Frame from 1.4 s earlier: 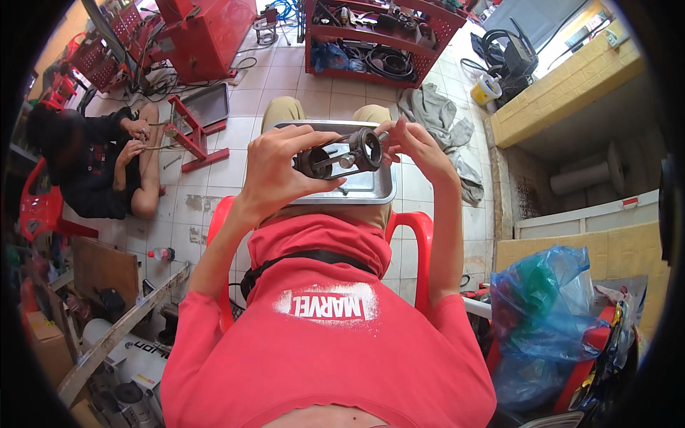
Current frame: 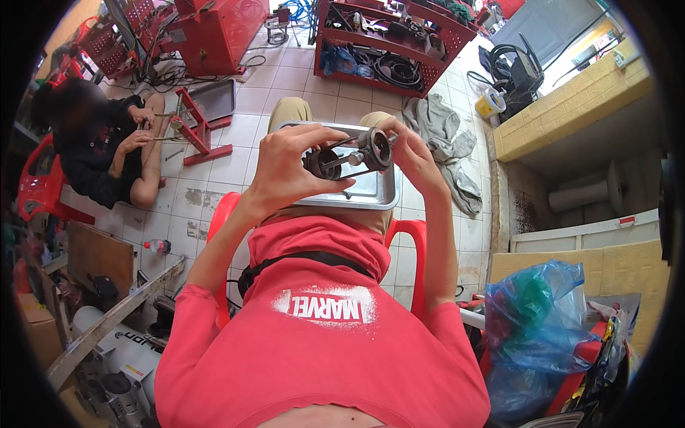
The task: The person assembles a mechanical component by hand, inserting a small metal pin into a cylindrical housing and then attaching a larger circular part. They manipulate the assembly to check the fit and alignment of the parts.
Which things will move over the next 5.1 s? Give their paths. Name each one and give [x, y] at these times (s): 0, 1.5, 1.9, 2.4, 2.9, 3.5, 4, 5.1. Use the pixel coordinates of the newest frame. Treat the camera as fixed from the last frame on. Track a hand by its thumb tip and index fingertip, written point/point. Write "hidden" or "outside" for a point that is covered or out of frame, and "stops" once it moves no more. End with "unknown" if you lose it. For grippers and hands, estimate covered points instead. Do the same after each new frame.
cylindrical metal housing with toothed ring: [348, 156] [306, 112] [309, 128] [329, 117] [362, 144] [356, 143] [354, 151] [356, 153]
left hand: [347, 178]/[343, 139] [330, 126]/[315, 102] [294, 125]/[333, 95] [341, 162]/[328, 103] [356, 177]/[355, 120] [355, 181]/[351, 126] [354, 183]/[354, 131] [359, 188]/[358, 142]
right hand: [384, 142]/[381, 139] [332, 158]/[329, 163] [340, 168]/[330, 183] [360, 134]/[345, 127] [420, 132]/[389, 145] [400, 139]/[395, 135] [396, 141]/[389, 153] [396, 141]/[395, 146]

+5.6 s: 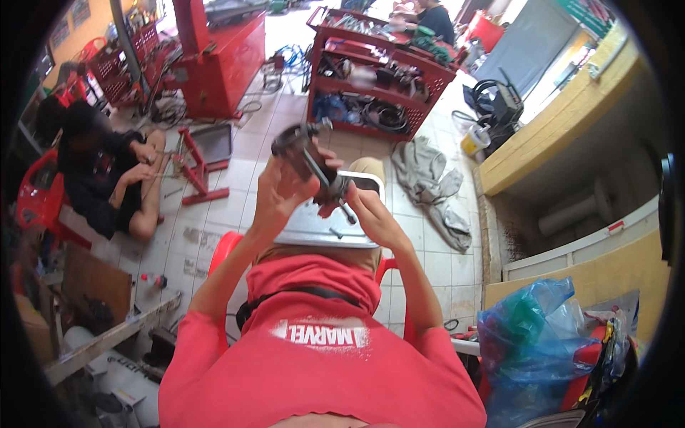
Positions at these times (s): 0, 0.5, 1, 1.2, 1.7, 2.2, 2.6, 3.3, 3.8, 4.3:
cylindrical metal housing with toothed ring: [310, 165] [301, 158] [300, 160] [299, 159] [299, 159] [299, 160] [298, 156] [311, 178] [306, 180] [304, 176]
long threaded bolt: [336, 197] [316, 170] [317, 173] [316, 173] [320, 172] [324, 177] [322, 166] [334, 184] stops
left hand: [319, 182]/[313, 142] [302, 167]/[304, 133] [305, 175]/[304, 135] [304, 178]/[304, 134] [309, 172]/[300, 137] [311, 175]/[300, 134] [304, 161]/[298, 133] [321, 200]/[316, 149] [318, 208]/[305, 146] [315, 205]/[302, 140]
right hand: [348, 184]/[327, 198] [336, 188]/[328, 200] [340, 189]/[338, 199] [338, 188]/[337, 203] [338, 187]/[335, 186] [332, 189]/[333, 184] [348, 174]/[342, 175] [368, 184]/[361, 194] [369, 188]/[371, 159] [360, 193]/[366, 155]

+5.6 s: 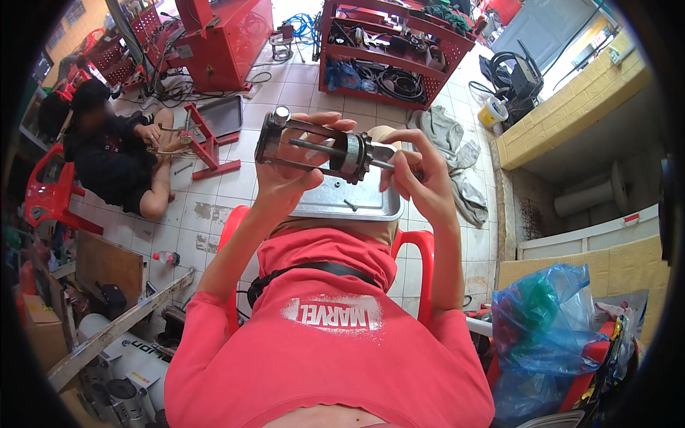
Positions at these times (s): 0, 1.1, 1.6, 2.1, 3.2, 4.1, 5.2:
cylindrical metal housing with toothed ring: [314, 147] [309, 150] [323, 159] [310, 153] [304, 151] [310, 161] [325, 172]
long threaded bolt: [355, 155] [354, 163] [370, 168] [355, 167] [356, 160] [361, 169] [385, 176]
left hand: [327, 176]/[318, 109] [319, 189]/[301, 117] [329, 203]/[339, 114] [321, 188]/[322, 113] [313, 187]/[310, 115] [324, 207]/[317, 137] [333, 203]/[311, 143]
right hand: [382, 169]/[390, 141] [378, 176]/[381, 140] [394, 170]/[403, 144] [373, 187]/[375, 139] [374, 173]/[384, 135] [380, 173]/[382, 149] [408, 181]/[414, 172]

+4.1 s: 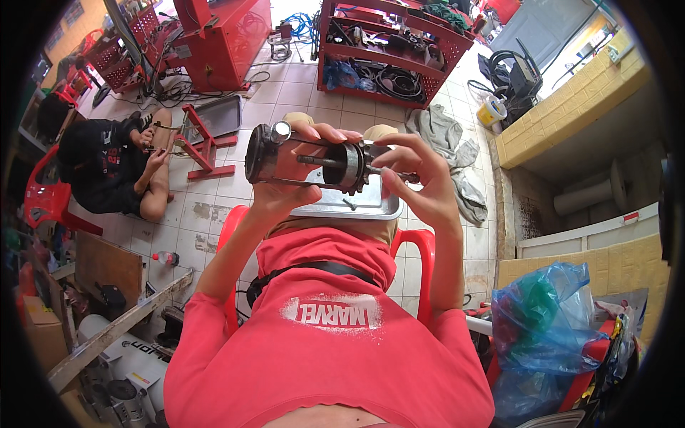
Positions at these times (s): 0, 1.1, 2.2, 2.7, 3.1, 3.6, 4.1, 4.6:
cylindrical metal housing with toothed ring: [308, 159] [324, 171] [325, 171] [323, 175] [323, 185] [322, 188] [328, 185] [323, 187]
long threaded bolt: [360, 168] [384, 175] [385, 172] [388, 179] [389, 190] [385, 188] [393, 182] [389, 184]
left hand: [323, 205]/[316, 135] [332, 202]/[310, 142] [332, 199]/[313, 142] [329, 205]/[308, 145] [330, 213]/[309, 151] [328, 217]/[306, 155] [336, 214]/[315, 154] [334, 217]/[312, 153]
right hand: [379, 171]/[381, 148] [407, 180]/[413, 171] [399, 180]/[400, 171] [394, 182]/[404, 169] [396, 190]/[407, 182] [393, 192]/[405, 185] [397, 179]/[408, 176] [396, 187]/[405, 178]

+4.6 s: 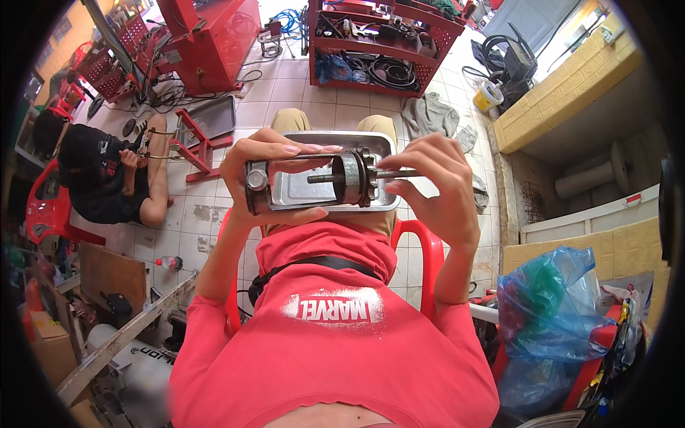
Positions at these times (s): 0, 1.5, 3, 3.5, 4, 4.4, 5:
cylindrical metal housing with toothed ring: [308, 182] [315, 181] [299, 166] [295, 159] [301, 176] [315, 171] [309, 176]
long threaded bolt: [378, 174] [382, 170] [343, 177] [365, 163] [372, 181] [383, 174] [378, 176]
left hand: [323, 212]/[294, 149] [325, 211]/[300, 150] [315, 194]/[289, 129] [301, 199]/[284, 124] [308, 220]/[286, 149] [321, 211]/[313, 137] [318, 212]/[302, 146]
right hand: [385, 177]/[394, 167] [387, 171]/[394, 163] [342, 182]/[345, 166] [371, 171]/[383, 164] [379, 176]/[389, 174] [400, 176]/[410, 170] [387, 179]/[394, 171]

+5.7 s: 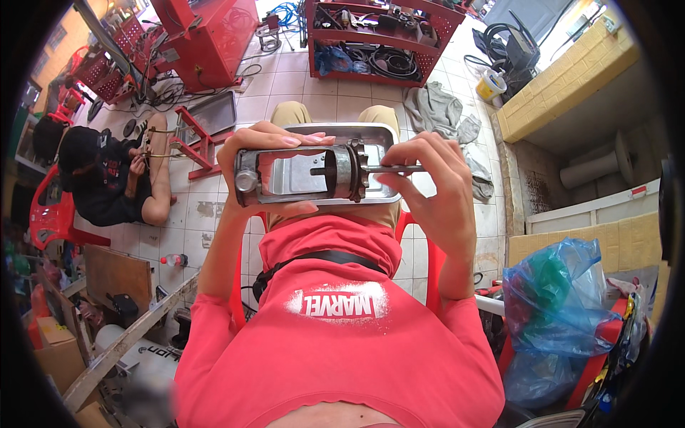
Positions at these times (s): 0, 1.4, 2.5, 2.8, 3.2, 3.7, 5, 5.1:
long threaded bolt: [377, 169] [382, 165] [386, 159] [385, 158] [386, 156] [379, 161] stops
right hand: [384, 167]/[390, 156] [380, 168]/[388, 162] [381, 158]/[386, 152] [382, 155]/[387, 146] [372, 162]/[380, 151] [374, 161]/[380, 154] [370, 163]/[380, 150] [369, 166]/[378, 153]

